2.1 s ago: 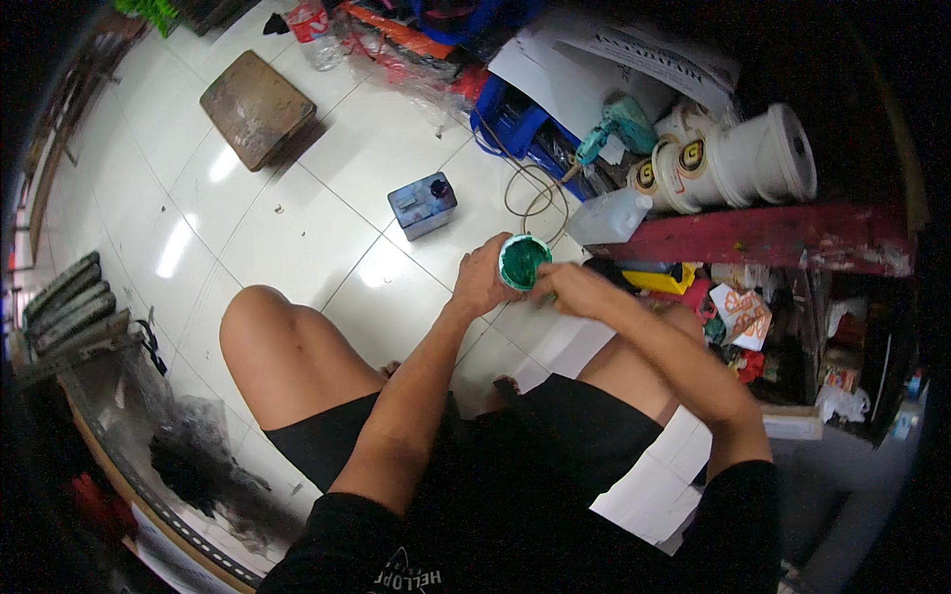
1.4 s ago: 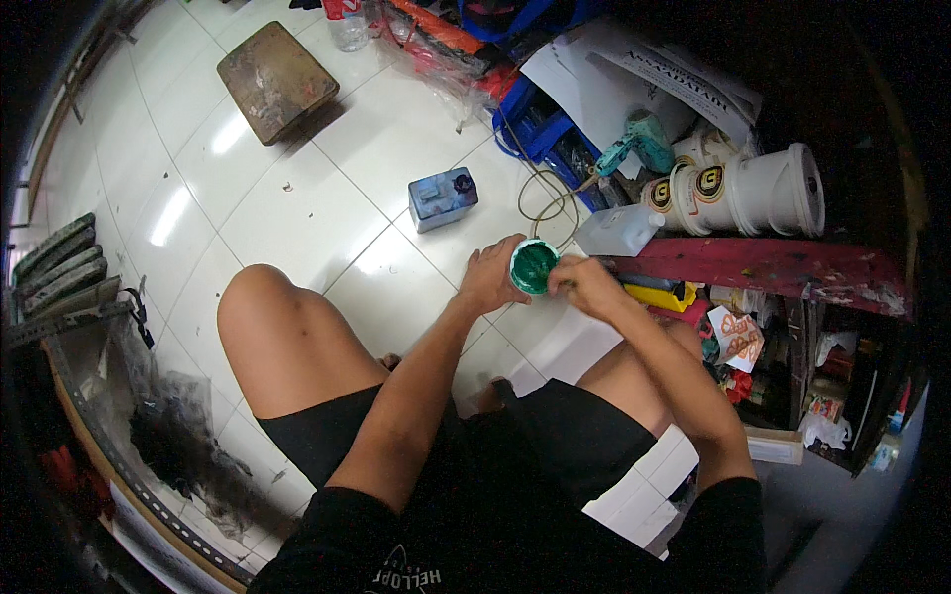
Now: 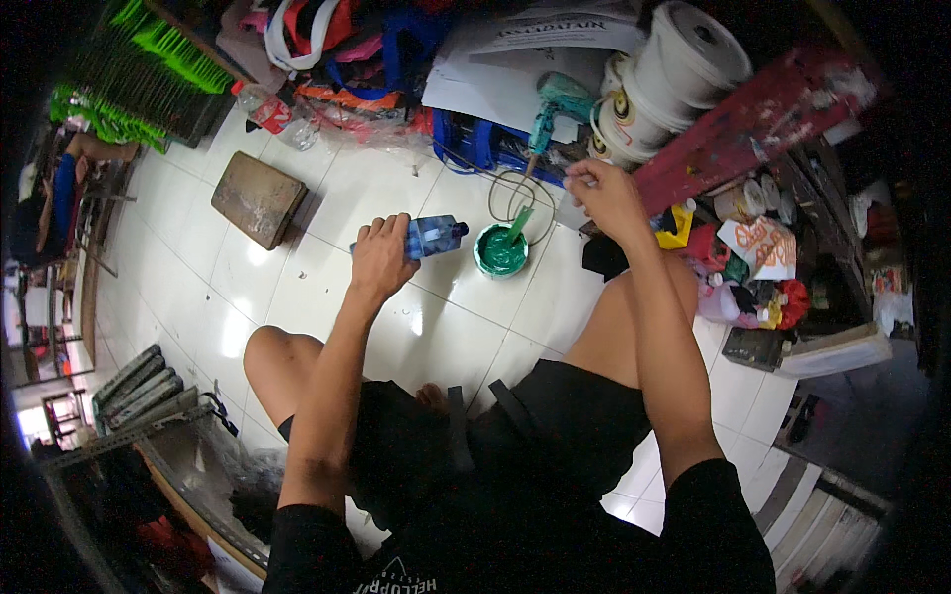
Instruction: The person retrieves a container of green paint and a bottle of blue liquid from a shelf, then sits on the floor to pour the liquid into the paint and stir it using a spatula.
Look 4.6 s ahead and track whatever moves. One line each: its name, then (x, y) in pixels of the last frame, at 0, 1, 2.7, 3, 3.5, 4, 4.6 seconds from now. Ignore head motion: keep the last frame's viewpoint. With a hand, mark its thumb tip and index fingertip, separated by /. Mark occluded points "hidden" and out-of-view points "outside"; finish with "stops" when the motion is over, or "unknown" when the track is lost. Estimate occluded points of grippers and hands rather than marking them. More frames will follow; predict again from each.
rectangular bottle of blue liquid: (416, 239) (411, 223) (415, 218) (418, 218) (424, 219) (454, 239) (438, 233)
left hand: (411, 257)/(407, 227) (424, 233)/(442, 211) (433, 224)/(449, 208) (436, 223)/(452, 208) (437, 224)/(455, 207) (428, 255)/(437, 215) (436, 257)/(423, 218)
right hand: (571, 183)/(573, 175) (554, 164)/(553, 162) (560, 166)/(559, 165) (563, 166)/(563, 163) (561, 167)/(561, 165) (559, 180)/(558, 178) (525, 232)/(526, 226)

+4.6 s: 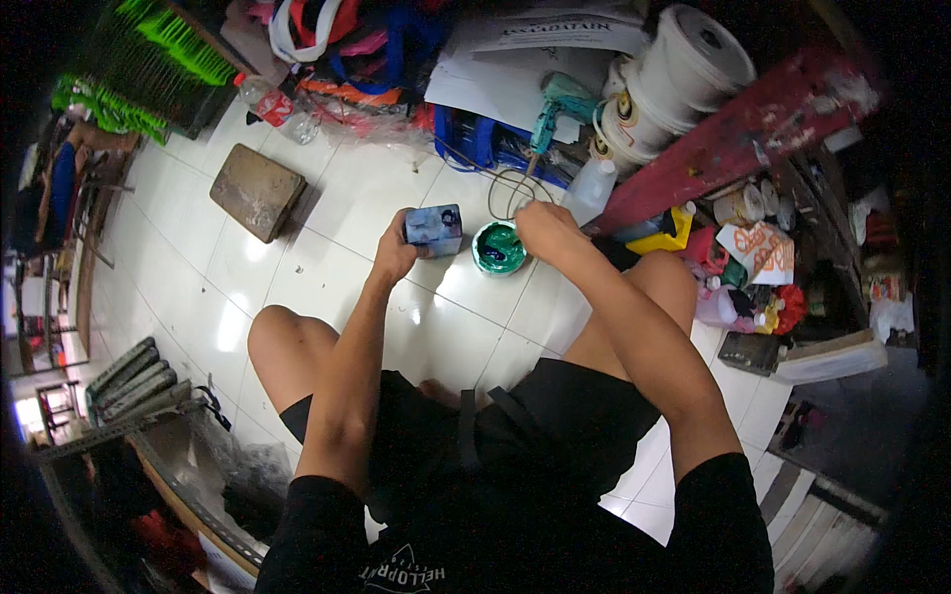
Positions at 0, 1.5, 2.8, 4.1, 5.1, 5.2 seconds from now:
white jar of green paint: (499, 249) (507, 257) (513, 258) stops
green spatula: (516, 235) (512, 242) (519, 253) (539, 260) (531, 266) (520, 250)
left hand: (431, 254)/(419, 215) (522, 289)/(494, 238) (528, 292)/(503, 238) stops
right hand: (521, 231)/(523, 224) (533, 258)/(537, 253) (536, 261)/(539, 256) (551, 269)/(554, 267) (543, 269)/(548, 265) (545, 258)/(549, 252)

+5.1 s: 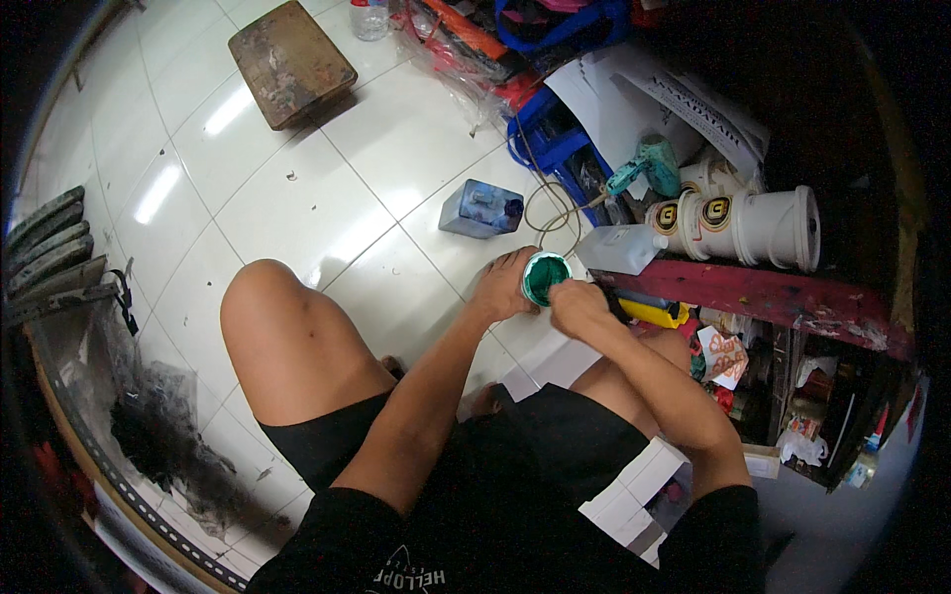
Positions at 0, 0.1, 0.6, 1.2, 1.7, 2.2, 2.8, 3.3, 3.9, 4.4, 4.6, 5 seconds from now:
green spatula: (553, 288) (549, 268) (560, 276) (568, 272) (556, 267) (564, 268) (550, 303) (551, 307) (557, 272) (560, 273) (555, 271) (556, 291)
right hand: (563, 296)/(565, 293) (569, 287)/(571, 282) (574, 280)/(576, 274) (561, 278)/(557, 274) (551, 280)/(550, 278) (559, 272)/(554, 273) (572, 308)/(555, 300) (574, 308)/(555, 304) (578, 302)/(565, 297) (571, 307)/(559, 303) (569, 290)/(565, 285) (557, 308)/(553, 303)

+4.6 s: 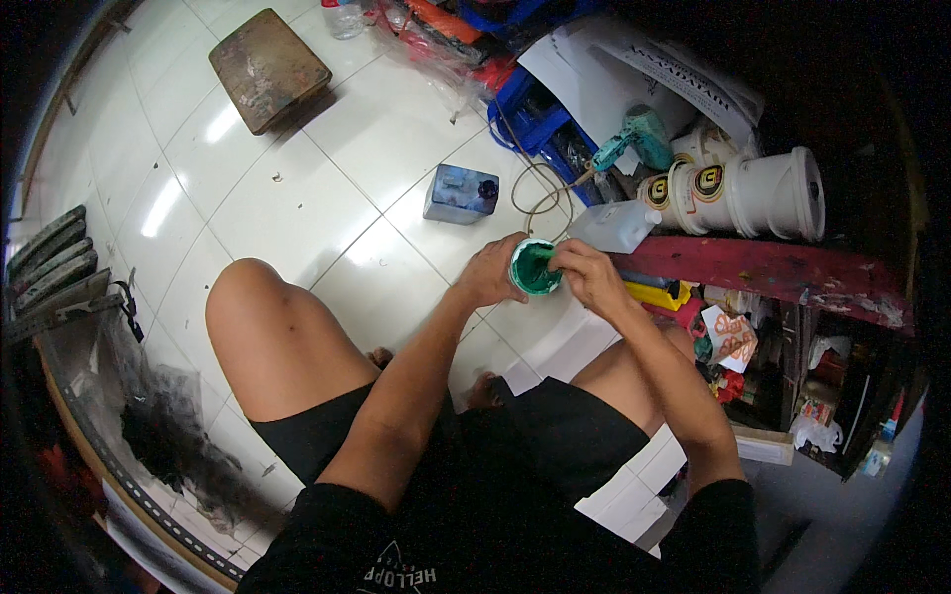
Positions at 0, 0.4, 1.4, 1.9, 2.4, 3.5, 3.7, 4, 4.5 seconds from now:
green spatula: (544, 254) (547, 275) (544, 277) (548, 276) (554, 282) (564, 262) (558, 262) (552, 264) (549, 275)
right hand: (560, 273)/(555, 269) (548, 293)/(544, 288) (554, 279)/(550, 272) (554, 275)/(551, 269) (566, 288)/(560, 284) (557, 269)/(555, 264) (567, 254)/(565, 254) (554, 258)/(552, 259) (570, 294)/(564, 284)

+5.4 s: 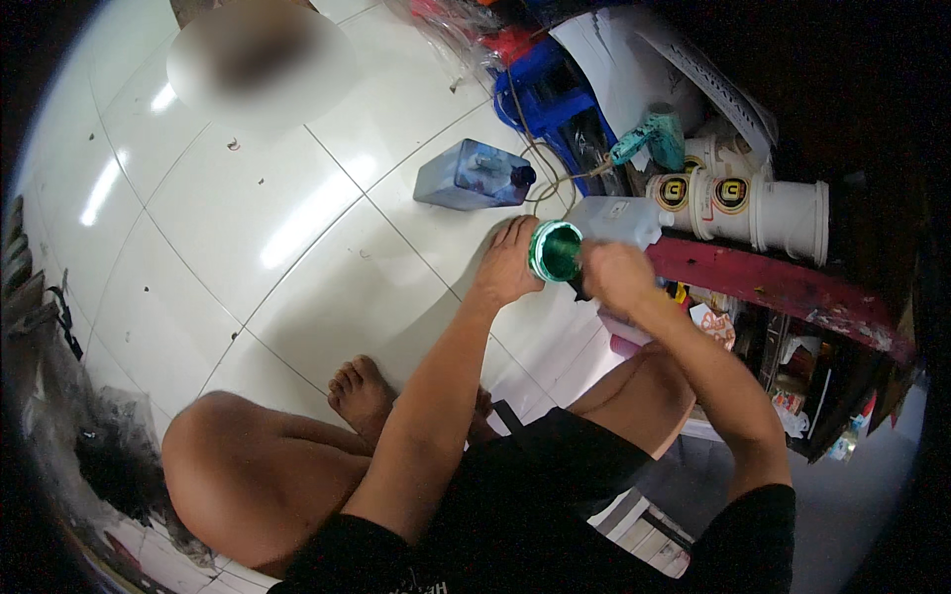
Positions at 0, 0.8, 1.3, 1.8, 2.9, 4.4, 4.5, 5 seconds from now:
white jar of green paint: (556, 251) (556, 258) (544, 256) (541, 258) (553, 267) (515, 253) stops
green spatula: (572, 252) (581, 256) (564, 244) (567, 253) (578, 260) (560, 245) (547, 267) (547, 274)
left hand: (539, 275)/(536, 219) (541, 284)/(529, 229) (537, 284)/(518, 228) (532, 285)/(513, 225) (537, 290)/(522, 235) (508, 293)/(507, 217) (515, 296)/(509, 221) (511, 293)/(498, 225)
right hand: (593, 273)/(595, 265) (593, 271)/(595, 265) (577, 271)/(579, 266) (577, 271)/(579, 266) (598, 288)/(598, 281) (564, 240)/(557, 241) (541, 254)/(534, 258) (542, 267)/(533, 268)

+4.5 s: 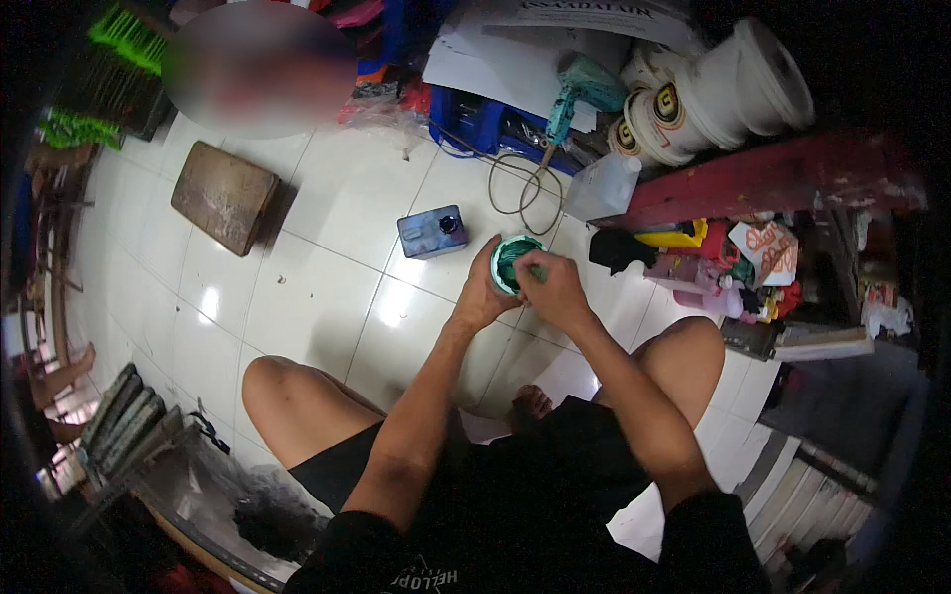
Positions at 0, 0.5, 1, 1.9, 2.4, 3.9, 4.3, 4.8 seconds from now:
white jar of green paint: (516, 264) (513, 267) (514, 268) (502, 269) (494, 277) (503, 273) (506, 263) (511, 260)
green spatula: (530, 270) (533, 276) (534, 269) (527, 260) (510, 260) (509, 254) (529, 263) (523, 267)
left hand: (528, 301)/(499, 240) (527, 299)/(491, 248) (531, 298)/(491, 249) (526, 285)/(476, 260) (515, 296)/(464, 261) (520, 298)/(472, 258) (530, 287)/(474, 258) (526, 290)/(481, 240)
right hand: (517, 264)/(516, 268) (523, 273)/(520, 276) (529, 271)/(526, 272) (523, 255)/(522, 259) (499, 253)/(498, 260) (512, 248)/(508, 249) (536, 253)/(535, 256) (541, 282)/(526, 278)

